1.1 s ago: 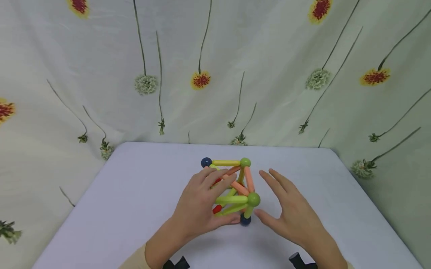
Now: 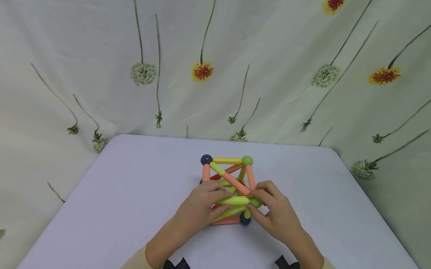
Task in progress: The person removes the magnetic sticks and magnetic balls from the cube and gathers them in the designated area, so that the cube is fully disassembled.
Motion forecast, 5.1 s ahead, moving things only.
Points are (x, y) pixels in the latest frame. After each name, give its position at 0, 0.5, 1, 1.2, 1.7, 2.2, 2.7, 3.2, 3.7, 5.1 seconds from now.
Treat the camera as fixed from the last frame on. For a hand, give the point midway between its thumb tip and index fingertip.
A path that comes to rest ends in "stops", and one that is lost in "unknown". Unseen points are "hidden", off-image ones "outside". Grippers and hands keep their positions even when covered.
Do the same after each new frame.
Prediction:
green magnetic ball: (256, 201) (257, 202) (261, 202) (261, 201) (261, 202) (262, 201) (261, 201) (262, 201) (264, 202) (267, 205)
right hand: (238, 201) (240, 201) (245, 200) (246, 201) (247, 200) (246, 202) (248, 200) (248, 199) (250, 199) (252, 201)

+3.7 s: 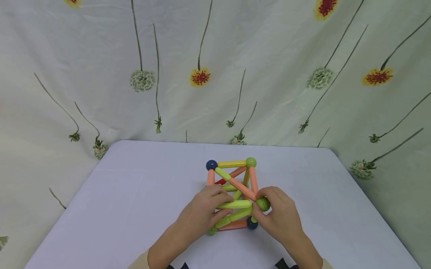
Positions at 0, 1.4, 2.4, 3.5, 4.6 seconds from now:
green magnetic ball: (263, 204) (267, 206) (267, 207) (276, 209) (279, 207)
long salmon magnetic stick: (242, 189) (242, 189) (242, 189) (264, 194) (270, 193)
right hand: (248, 200) (251, 202) (252, 207) (261, 207) (265, 206)

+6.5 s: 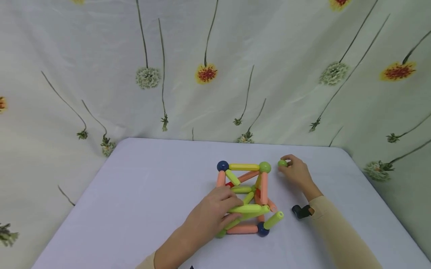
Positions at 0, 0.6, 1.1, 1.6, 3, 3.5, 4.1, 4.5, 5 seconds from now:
long salmon magnetic stick: hidden hidden hidden hidden (302, 225) (295, 242) (295, 249) stops
long lime magnetic stick: (273, 220) (273, 220) (273, 220) (273, 220) (273, 220) (273, 220) (275, 226) (281, 243) (288, 240)
right hand: (272, 163) (270, 163) (271, 163) (272, 164) (284, 209) (276, 223) (266, 222) (270, 241) (276, 237)

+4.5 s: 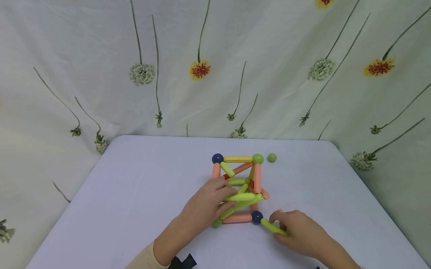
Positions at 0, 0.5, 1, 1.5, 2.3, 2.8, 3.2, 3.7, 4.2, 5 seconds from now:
long lime magnetic stick: (273, 227) (279, 223) (295, 226) (291, 230) stops
long salmon magnetic stick: (265, 194) (265, 194) (265, 194) (265, 194) (275, 196) (305, 214) (300, 223) (296, 225) stops
long lime magnetic stick: (249, 203) (249, 203) (249, 203) (249, 203) (249, 203) (249, 203) (249, 203) (249, 203) (249, 208) (294, 205)
right hand: (263, 229) (269, 225) (284, 223) (262, 189) (264, 189) (292, 209) (288, 217) (282, 213) (244, 210) (288, 210)

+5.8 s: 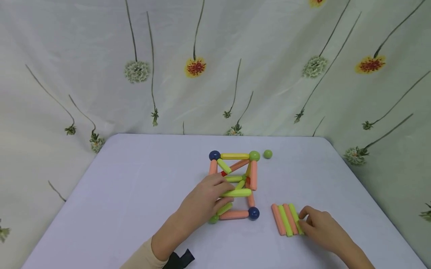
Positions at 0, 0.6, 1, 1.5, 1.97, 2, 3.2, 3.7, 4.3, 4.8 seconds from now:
long salmon magnetic stick: (254, 176) (254, 176) (257, 176) (266, 187) (294, 198) (296, 199) (293, 221) stops
long lime magnetic stick: (236, 193) (236, 193) (236, 193) (236, 193) (236, 193) (236, 193) (236, 193) (236, 193) (236, 195) (236, 215)
left hand: (227, 196) (227, 196) (227, 196) (227, 196) (227, 196) (227, 196) (227, 196) (227, 196) (212, 199) (210, 200)
right hand: (290, 220) (251, 172) (247, 171) (254, 181) (282, 193) (284, 195) (281, 213) (249, 194) (232, 197) (233, 212)

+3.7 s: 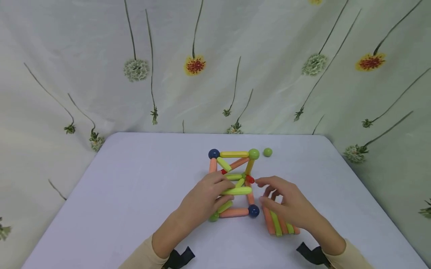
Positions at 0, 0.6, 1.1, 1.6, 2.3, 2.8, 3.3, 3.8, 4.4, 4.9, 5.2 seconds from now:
long lime magnetic stick: (236, 191) (236, 193) (235, 213) (276, 198) (298, 217) stops
short lime magnetic stick: (224, 164) (224, 164) (224, 164) (224, 164) (224, 164) (224, 164) (223, 163) (225, 171) (271, 168) (311, 166) (309, 168)
left hand: (227, 194) (211, 197) (210, 198) (211, 198) (211, 197) (210, 197) (210, 198) stops
right hand: (248, 192) (232, 195) (233, 210) (268, 200) (289, 217) (266, 191) (217, 166) (218, 172) (263, 168) (304, 167) (305, 171)

